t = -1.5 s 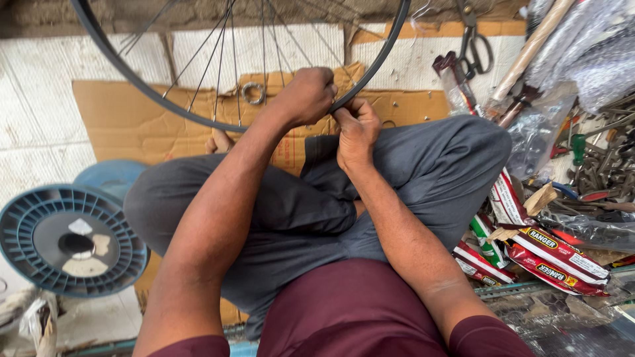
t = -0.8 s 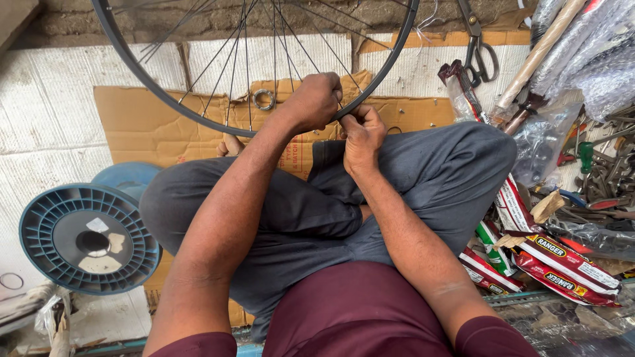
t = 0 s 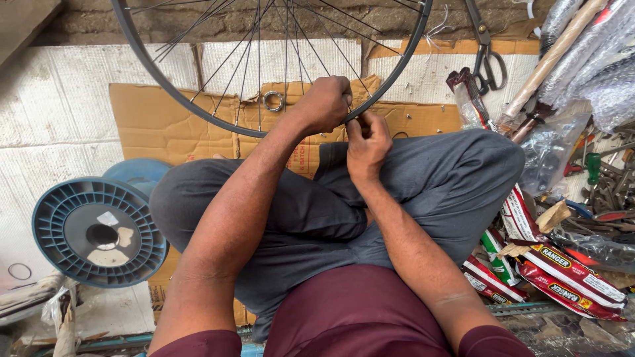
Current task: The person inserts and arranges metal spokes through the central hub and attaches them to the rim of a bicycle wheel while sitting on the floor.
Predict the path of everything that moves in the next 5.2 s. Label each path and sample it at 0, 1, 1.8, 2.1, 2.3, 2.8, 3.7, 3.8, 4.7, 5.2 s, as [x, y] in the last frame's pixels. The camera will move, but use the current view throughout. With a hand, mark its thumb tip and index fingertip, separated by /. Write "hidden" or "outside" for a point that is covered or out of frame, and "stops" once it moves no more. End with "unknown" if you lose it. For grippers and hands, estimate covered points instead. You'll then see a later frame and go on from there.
left hand: [346, 96]/[344, 103] [341, 98]/[339, 106] [339, 98]/[340, 105] [342, 98]/[339, 105] [343, 98]/[340, 105] [339, 99]/[337, 106] [340, 103]/[340, 105] [340, 102]/[339, 106] [341, 103]/[338, 105] [286, 62]/[276, 63]
right hand: [351, 120]/[356, 118] [344, 118]/[350, 117] [348, 122]/[357, 113] [348, 120]/[354, 115] [347, 117]/[350, 115] [347, 121]/[355, 115] [344, 116]/[349, 112] [347, 121]/[353, 112] [343, 121]/[347, 125] [339, 122]/[341, 119]

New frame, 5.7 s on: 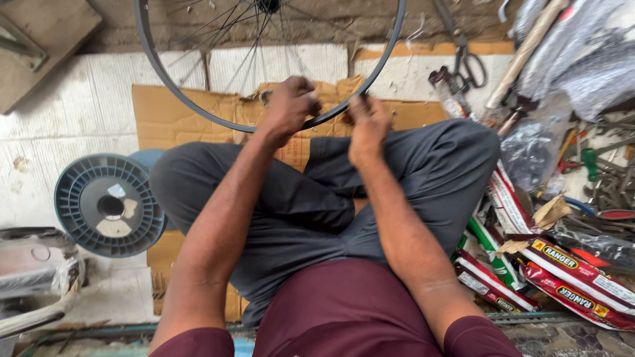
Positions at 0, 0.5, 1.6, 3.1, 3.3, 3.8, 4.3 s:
black spoked bicycle wheel: [270, 38] [239, 34] [246, 31] [242, 34] stops
left hand: [316, 93]/[316, 91] [325, 78]/[315, 72] [333, 87]/[335, 84] [332, 87]/[336, 83] [335, 81]/[325, 90] [330, 94]/[329, 93] [331, 86]/[332, 88]
right hand: [354, 99]/[353, 96] [330, 108]/[332, 100] [340, 99]/[343, 84] [335, 99]/[339, 90] stops

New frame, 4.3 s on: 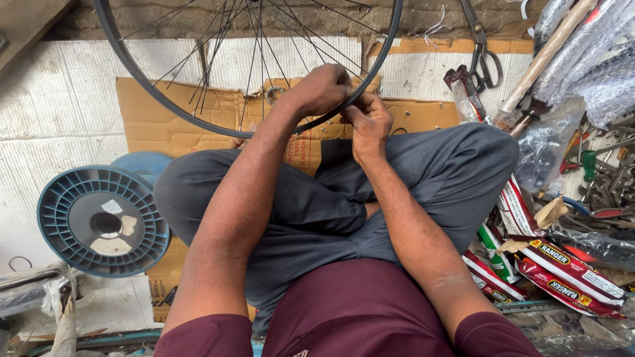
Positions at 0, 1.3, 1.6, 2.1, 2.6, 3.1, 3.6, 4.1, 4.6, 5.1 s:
black spoked bicycle wheel: [249, 38] [270, 28] [251, 26] [244, 25] [254, 21] [238, 10] outside outside outside outside
left hand: [346, 90]/[345, 92] [330, 98]/[330, 99] [316, 64]/[314, 56] [248, 16]/[242, 18] [272, 12]/[258, 17] [265, 19]/[240, 18] [267, 3]/[245, 9] [288, 10]/[258, 6] [298, 35]/[274, 35] [298, 59]/[286, 43]
right hand: [347, 105]/[352, 97] [355, 97]/[352, 95] [375, 83]/[374, 73] [349, 99]/[349, 93] [351, 100]/[344, 99] outside outside [340, 74]/[350, 59] [361, 45]/[364, 38] [346, 84]/[345, 79]

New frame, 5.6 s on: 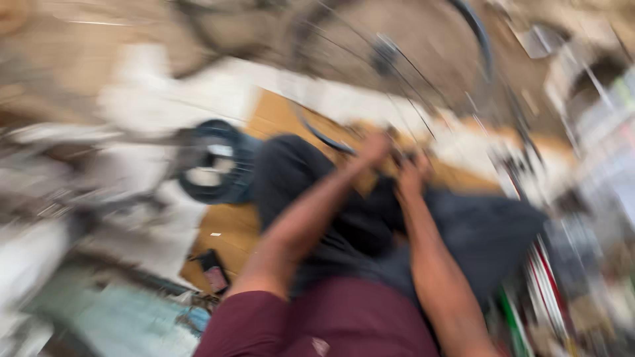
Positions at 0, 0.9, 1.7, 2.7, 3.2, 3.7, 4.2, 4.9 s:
black spoked bicycle wheel: [387, 64] [377, 61] [383, 66] [381, 57] [367, 99] [362, 106] [362, 105] [369, 97]
left hand: [393, 152]/[393, 144] [409, 139]/[402, 140] [415, 147]/[411, 147] [417, 139]/[413, 140] [412, 152]/[415, 154] [411, 149]/[409, 152] [413, 149]/[411, 151] [415, 147]/[414, 150]
right hand: [402, 155]/[404, 151] [401, 153]/[406, 151] [409, 150]/[418, 145] [411, 146]/[416, 143] [416, 167]/[417, 165] [414, 166]/[417, 164] [414, 163]/[417, 163] [418, 165]/[422, 163]

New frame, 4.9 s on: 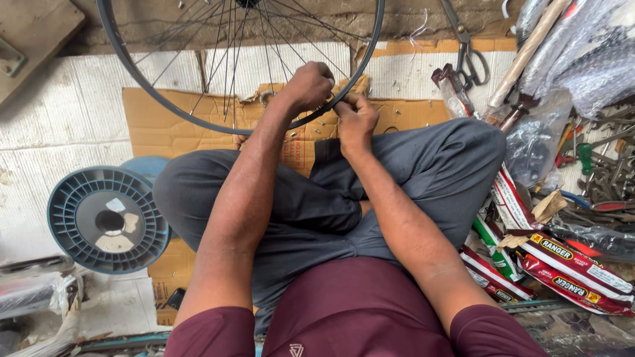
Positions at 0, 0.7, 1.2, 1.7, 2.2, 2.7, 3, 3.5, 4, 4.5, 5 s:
black spoked bicycle wheel: [243, 38] [241, 28] [241, 33] [234, 38] [255, 48] [265, 4] outside outside outside [260, 2] [258, 0]
left hand: [327, 81]/[329, 83] [329, 85]/[330, 86] [323, 85]/[329, 84] [319, 88]/[325, 83] [291, 84]/[282, 84] [339, 76]/[335, 93] [339, 67]/[337, 81] [339, 67]/[332, 81] [345, 76]/[332, 83] [343, 80]/[337, 75] [342, 77]/[338, 75]
right hand: [340, 101]/[343, 97] [338, 103]/[341, 98] [337, 105]/[340, 96] [346, 111]/[346, 106] [329, 111]/[323, 108] [363, 90]/[365, 86] [348, 99]/[346, 95] [345, 97]/[347, 93] [347, 99]/[348, 95] [347, 103]/[351, 95] [349, 103]/[355, 97]

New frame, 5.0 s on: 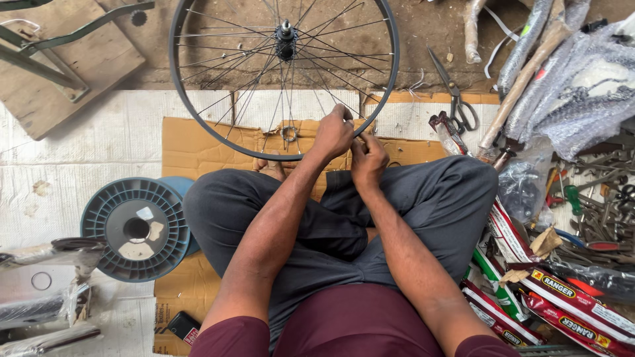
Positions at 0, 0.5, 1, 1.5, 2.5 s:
black spoked bicycle wheel: [285, 58] [284, 43] [284, 46] [286, 50] [280, 89]
left hand: [351, 120]/[347, 118] [353, 109]/[343, 113] [352, 108]/[342, 116] [353, 111]/[343, 120] [339, 126]/[336, 118]

